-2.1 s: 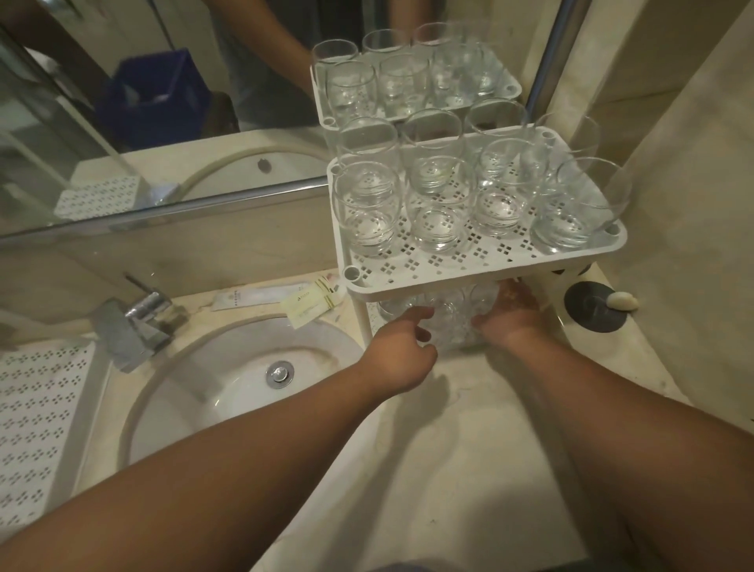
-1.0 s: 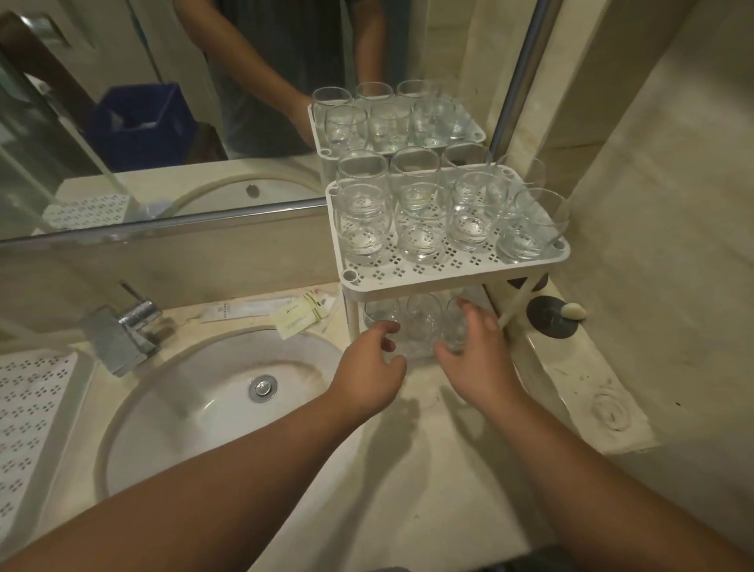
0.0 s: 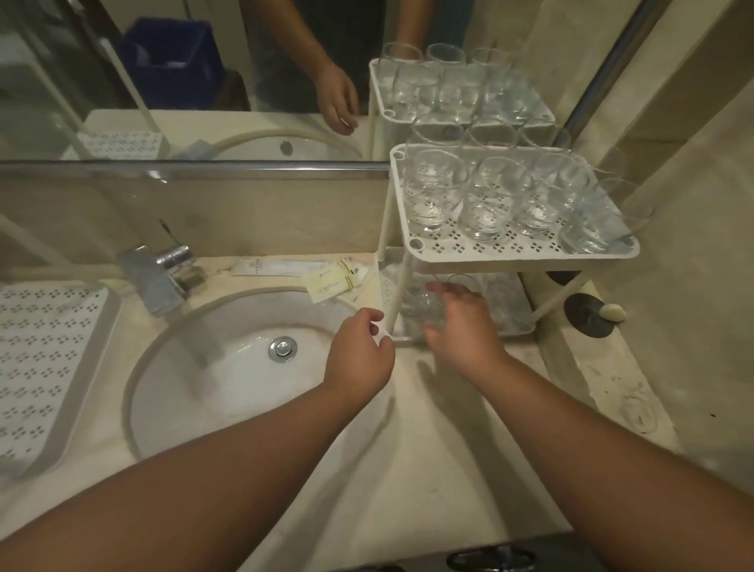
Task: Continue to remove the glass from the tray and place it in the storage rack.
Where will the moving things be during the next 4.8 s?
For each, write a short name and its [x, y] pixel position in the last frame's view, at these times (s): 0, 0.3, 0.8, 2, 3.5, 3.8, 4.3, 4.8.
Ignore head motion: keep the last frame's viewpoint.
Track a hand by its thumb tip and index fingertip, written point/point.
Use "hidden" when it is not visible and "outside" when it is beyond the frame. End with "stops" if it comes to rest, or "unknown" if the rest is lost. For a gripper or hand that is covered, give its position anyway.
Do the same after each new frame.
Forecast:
clear drinking glass: [421, 304] [411, 296] [416, 292] [409, 279] [404, 270] stops
clear drinking glass: [461, 287] [461, 287] [461, 287] [461, 287] [461, 287] [461, 294] [461, 305] [449, 285]
left hand: [383, 335]/[381, 314] [387, 365]/[367, 330] [413, 426]/[408, 368] [392, 412]/[409, 374] stops
right hand: [423, 323]/[430, 283] [410, 309]/[417, 269] [415, 302]/[426, 268] [411, 278]/[427, 261] [395, 262]/[426, 253] [417, 279]/[446, 256] [446, 305]/[473, 279] [442, 283]/[463, 265]

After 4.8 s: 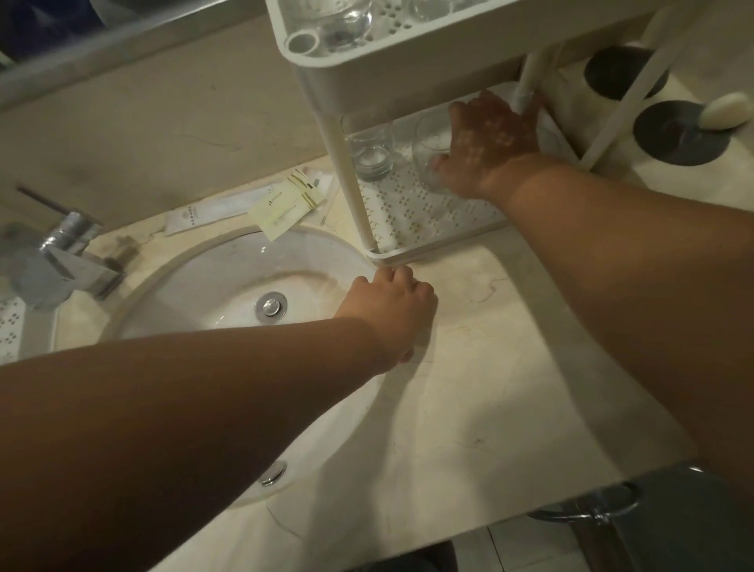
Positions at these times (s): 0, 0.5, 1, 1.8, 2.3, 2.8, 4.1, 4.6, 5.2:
clear drinking glass: [436, 149] [420, 139] stops
clear drinking glass: [521, 145] [521, 145] [521, 145] [521, 145] [508, 160] [500, 145] hidden hidden [463, 118]
left hand: [402, 345]/[412, 294] [401, 345]/[413, 288] [399, 341]/[413, 288] [403, 345]/[413, 291] [403, 343]/[413, 292] [401, 346]/[414, 291] [399, 336]/[417, 284] [397, 330]/[416, 278] [398, 340]/[412, 298]
right hand: [431, 154]/[458, 118] [406, 136]/[438, 114] [405, 130]/[442, 105] [468, 159]/[501, 96] [491, 155]/[529, 97] [478, 155]/[518, 92] unknown

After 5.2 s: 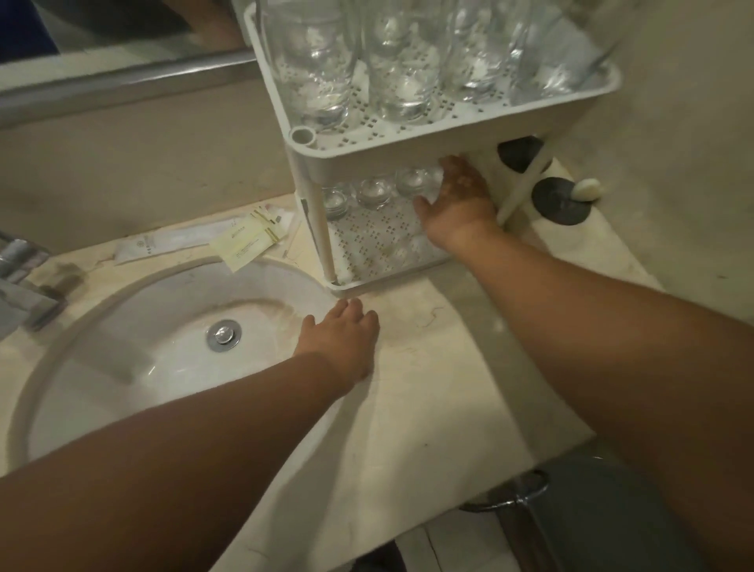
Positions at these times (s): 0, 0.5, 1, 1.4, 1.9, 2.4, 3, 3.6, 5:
clear drinking glass: [561, 59] [561, 59] [561, 59] [561, 59] [553, 41] outside outside [501, 142] [373, 229]
left hand: [357, 362]/[369, 324] [394, 334]/[404, 281] [475, 210]/[487, 153] [521, 97]/[533, 44] [485, 70]/[486, 8] [517, 76]/outside [603, 96]/outside [537, 217]/[494, 52] [390, 303]/[349, 239]
right hand: [415, 191]/[444, 153] [442, 216]/[465, 187] [576, 60]/[590, 26] [556, 14]/outside [525, 24]/outside outside outside [454, 155]/[514, 66] [362, 251]/[370, 200]

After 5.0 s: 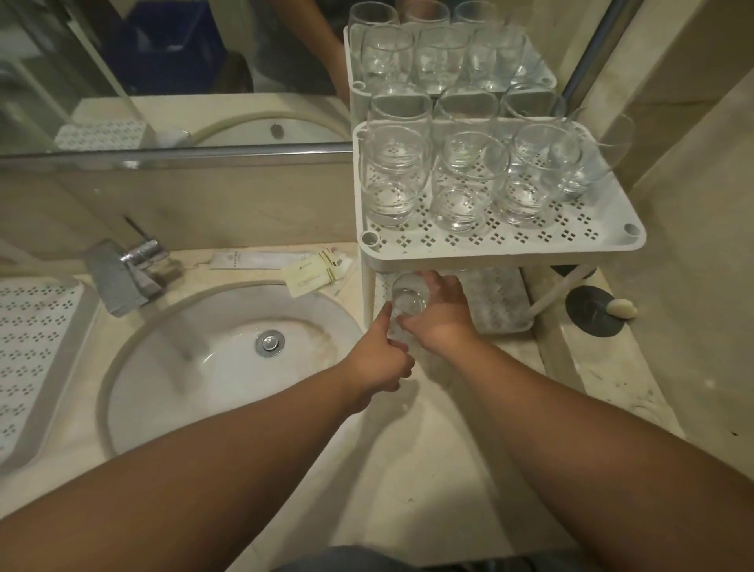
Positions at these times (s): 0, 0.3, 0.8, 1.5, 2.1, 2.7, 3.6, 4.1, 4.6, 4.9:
clear drinking glass: [410, 298] [400, 295] stops
clear drinking glass: [537, 173] [537, 173] [537, 173] [537, 173] [537, 173] [538, 169] [585, 167] [594, 237] [524, 337] [487, 352]
left hand: [408, 367]/[389, 301] [419, 352]/[383, 295] [418, 346]/[381, 291] [443, 346]/[421, 295] [539, 301]/[550, 262] [519, 234]/[524, 186] [526, 237]/[516, 163] [613, 304]/[599, 157] [529, 391]/[533, 290] [493, 402]/[490, 315]
right hand: [397, 314]/[415, 273] [390, 308]/[405, 268] [388, 305]/[403, 269] [461, 315]/[480, 287] [609, 250]/[634, 203] [519, 178]/[545, 161] [570, 187]/[610, 181] [601, 274]/[653, 257] [494, 373]/[582, 289] [458, 372]/[517, 308]

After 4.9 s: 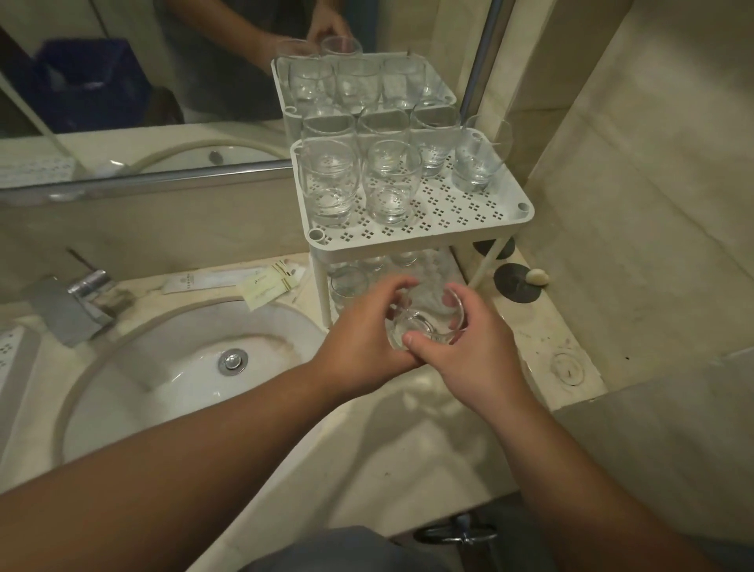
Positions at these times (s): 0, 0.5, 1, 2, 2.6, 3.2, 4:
clear drinking glass: [426, 316] [404, 307] [392, 285] [387, 286] [386, 283] [389, 282] hidden
left hand: [435, 353]/[423, 284] [397, 352]/[378, 286] [383, 336]/[360, 288] [359, 334]/[336, 296] [352, 334]/[329, 298] [364, 327]/[341, 291] [448, 257]/[453, 247]
right hand: [404, 334]/[445, 277] [382, 320]/[416, 278] [375, 296]/[405, 261] [374, 295]/[402, 267] [372, 292]/[402, 265] [377, 288]/[409, 261] [480, 219]/[506, 182]

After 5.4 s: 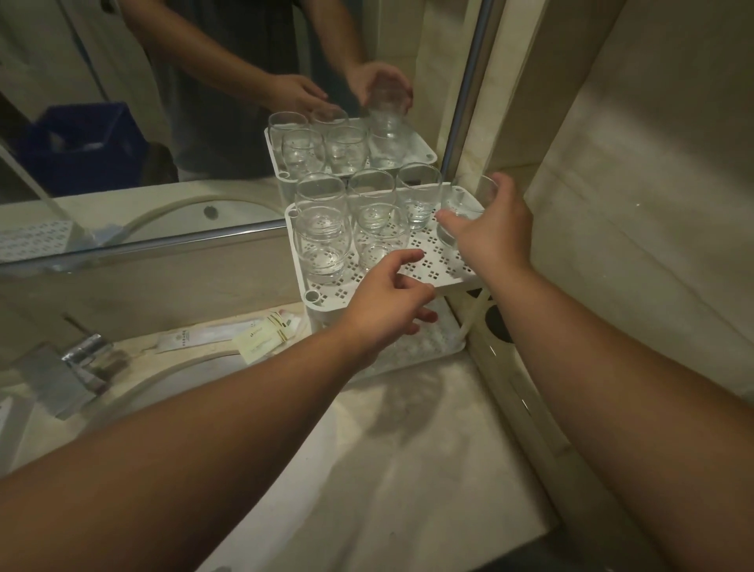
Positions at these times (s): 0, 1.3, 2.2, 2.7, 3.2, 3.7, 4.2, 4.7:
clear drinking glass: [467, 210] [432, 357] [421, 327] stops
left hand: [433, 287]/[425, 252] [410, 362]/[415, 364] [375, 365]/[372, 346] [360, 381]/[358, 363] [334, 380]/[314, 357] [323, 374]/[322, 330] [310, 381]/[323, 344] [315, 385]/[324, 341]
right hand: [439, 207]/[494, 173] [405, 370]/[446, 329] [409, 333]/[432, 304] [403, 337]/[434, 303] [377, 368]/[381, 340] [335, 352]/[332, 305] [334, 354]/[330, 315] [336, 367]/[334, 320]

